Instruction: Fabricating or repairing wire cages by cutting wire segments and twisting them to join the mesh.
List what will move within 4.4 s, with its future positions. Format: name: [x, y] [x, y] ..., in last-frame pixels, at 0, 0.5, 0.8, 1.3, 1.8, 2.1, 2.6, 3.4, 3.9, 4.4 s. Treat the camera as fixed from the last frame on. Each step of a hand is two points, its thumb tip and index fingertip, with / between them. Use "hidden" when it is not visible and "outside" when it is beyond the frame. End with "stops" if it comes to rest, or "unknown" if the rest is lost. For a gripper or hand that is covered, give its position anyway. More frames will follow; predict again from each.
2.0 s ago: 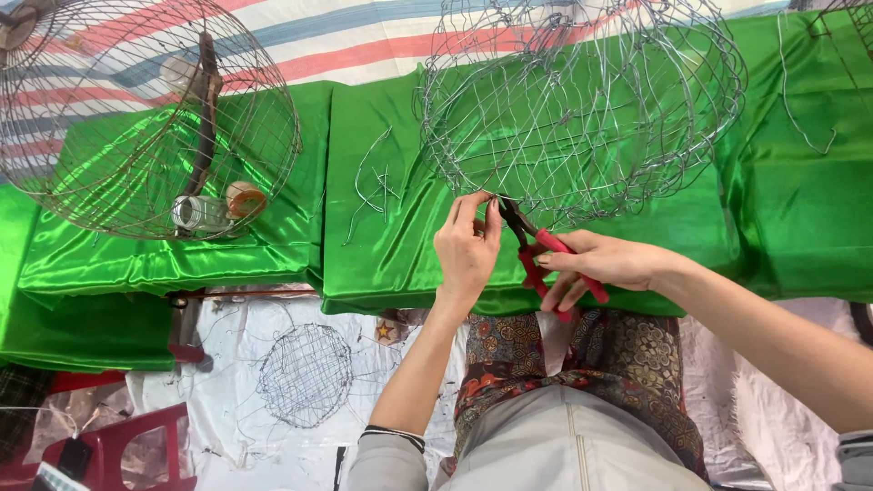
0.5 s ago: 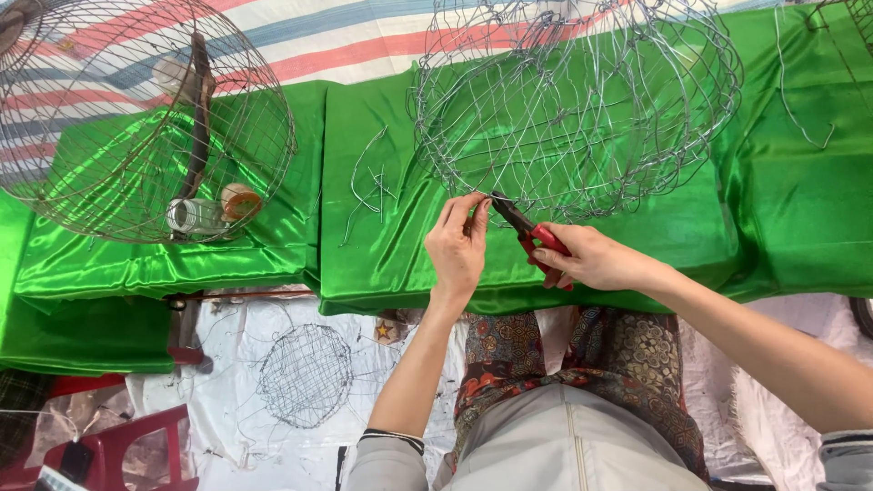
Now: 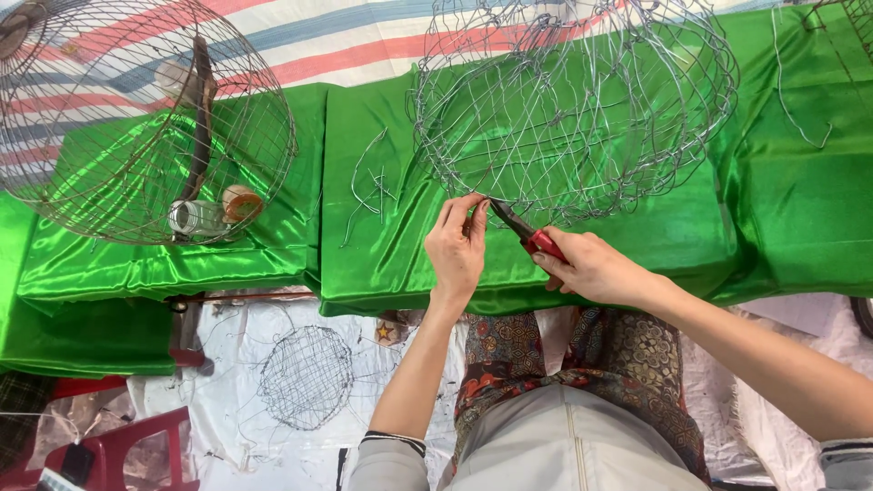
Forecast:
right hand: [534, 259]/[536, 248] [530, 256]/[530, 250] [528, 262]/[525, 263] [531, 257]/[529, 251] [525, 256]/[528, 271] [526, 257]/[533, 277] [534, 261]/[538, 270] [519, 262]/[518, 279] [523, 257]/[527, 274] [525, 261]/[533, 275]

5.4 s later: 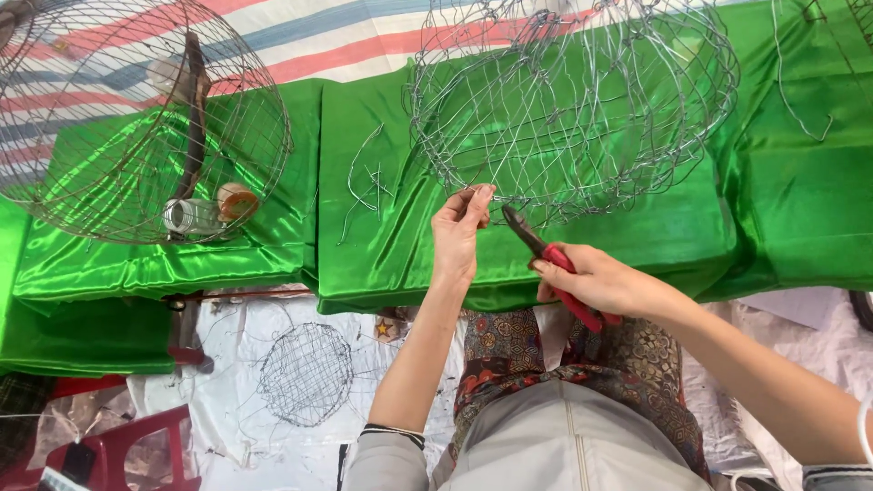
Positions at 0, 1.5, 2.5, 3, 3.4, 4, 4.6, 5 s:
silver woven wire cage: [573, 102] [548, 94] stops
left hand: [490, 192]/[487, 190] [501, 198]/[492, 183] [498, 196]/[485, 181] [496, 197]/[478, 184] [493, 197]/[473, 206] [495, 196]/[484, 196] [493, 201]/[492, 192] [491, 210]/[493, 203]
right hand: [535, 266]/[547, 284] [528, 259]/[539, 286] [523, 252]/[532, 276] [527, 265]/[541, 288] [535, 265]/[546, 285] [525, 255]/[531, 277] [528, 255]/[535, 275] [540, 255]/[551, 274]

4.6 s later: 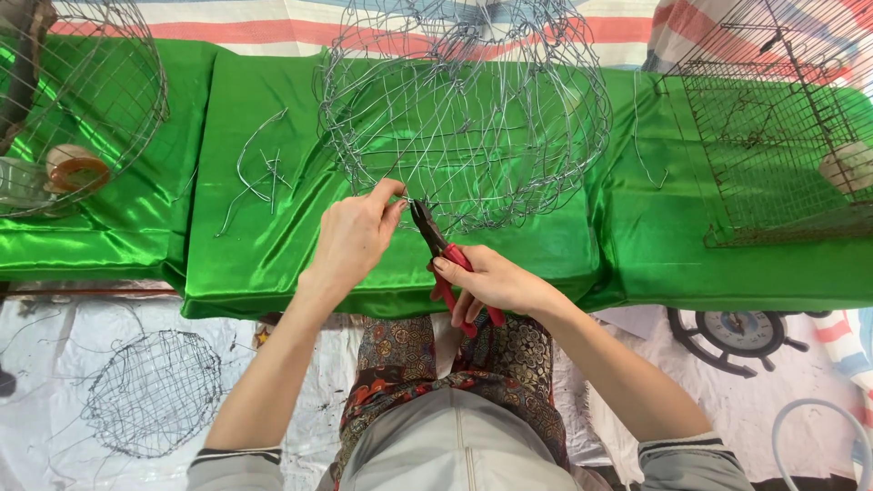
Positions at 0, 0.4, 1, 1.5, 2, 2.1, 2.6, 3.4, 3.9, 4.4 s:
red-handled pliers: [443, 255] [450, 250] [613, 236] [682, 218] [673, 218] [674, 217] [672, 226] stops
right hand: [433, 261]/[437, 282] [444, 261]/[453, 282] [609, 255]/[616, 267] [673, 222]/[698, 228] [665, 231]/[693, 227] [666, 231]/[698, 226] [434, 216]/[445, 196] [405, 205]/[408, 204] [404, 205]/[406, 199] [412, 217]/[416, 181]

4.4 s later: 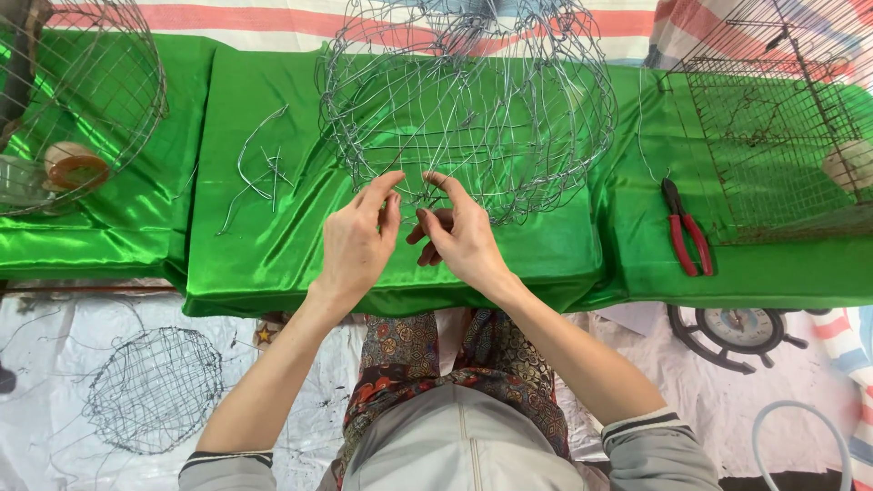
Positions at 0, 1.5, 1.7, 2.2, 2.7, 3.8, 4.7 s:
left hand: [393, 195]/[404, 177] [391, 190]/[377, 193] [390, 189]/[383, 189] [388, 191]/[391, 186] [396, 183]/[398, 189] [390, 195]/[391, 191] [395, 189]/[400, 193]
right hand: [419, 214]/[423, 178] [440, 214]/[445, 190] [425, 195]/[416, 183] [429, 162]/[412, 168] [422, 164]/[414, 173] [418, 170]/[414, 178] [414, 173]/[416, 182]

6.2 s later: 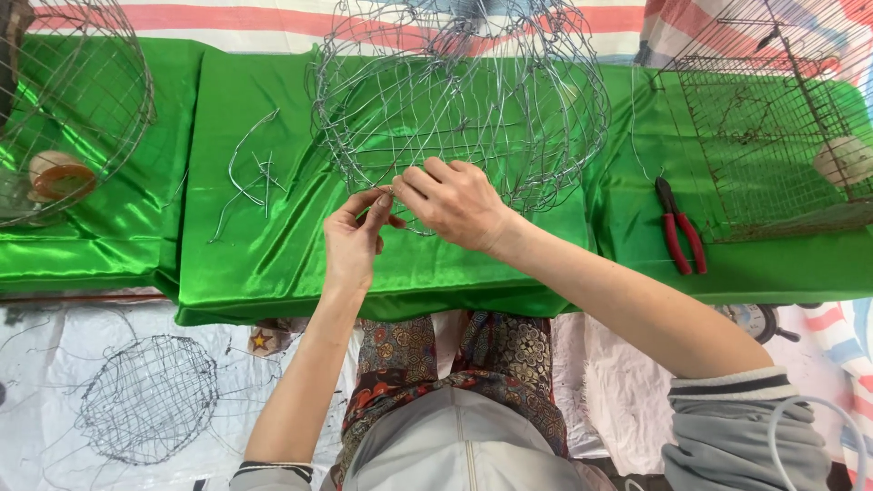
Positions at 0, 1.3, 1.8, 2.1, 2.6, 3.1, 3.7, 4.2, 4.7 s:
red-handled pliers: [675, 221] [675, 221] [675, 221] [675, 221] [675, 221] [675, 216] [666, 217] [609, 227] [426, 254]
silver woven wire cage: [460, 108] [459, 110] [460, 108] [463, 110] [452, 130] [459, 117] [458, 117] [456, 117] [450, 115]
right hand: [403, 185]/[406, 187] [401, 200]/[406, 201] [413, 200]/[407, 200] [413, 209]/[402, 186] [595, 228]/[592, 214] [650, 230]/[663, 221] [656, 221]/[680, 223] [593, 255]/[582, 229] [430, 281]/[425, 272]

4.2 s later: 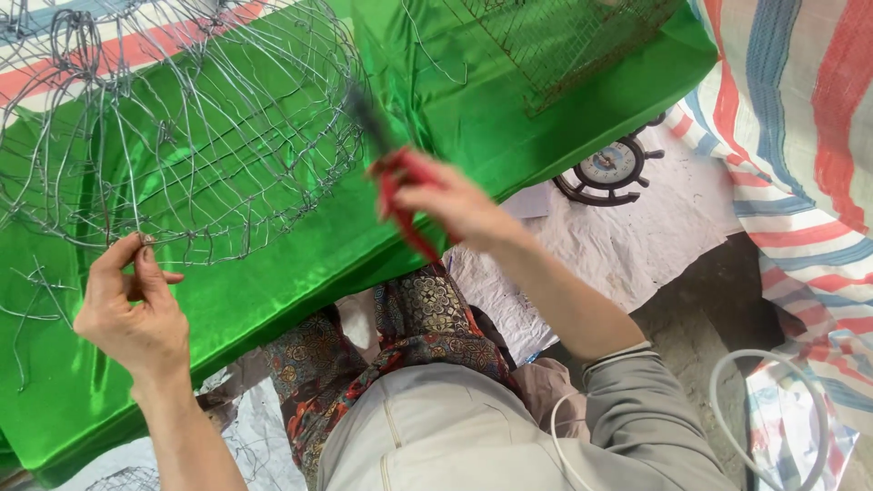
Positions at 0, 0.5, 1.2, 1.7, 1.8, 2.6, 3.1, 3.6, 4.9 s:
red-handled pliers: [391, 161] [222, 289] [236, 283] [233, 280] [233, 280] [223, 246] [182, 220] [168, 210] [171, 228]
silver woven wire cage: [170, 123] [160, 125] [159, 122] [165, 119] [168, 121] [164, 112] [165, 102] [156, 94] [169, 99]
left hand: [141, 247]/[135, 238] [136, 249]/[134, 241] [144, 248]/[139, 236] [144, 250]/[139, 239] [141, 249]/[139, 238] [136, 249]/[133, 239] [144, 258]/[140, 264] [142, 254]/[137, 263] [134, 256]/[158, 246]
right hand: [392, 196]/[368, 176] [242, 313]/[238, 305] [254, 308]/[262, 300] [247, 302]/[237, 290] [245, 300]/[237, 290] [231, 254]/[244, 265] [205, 231]/[243, 228] [185, 215]/[218, 199] [212, 223]/[240, 225]

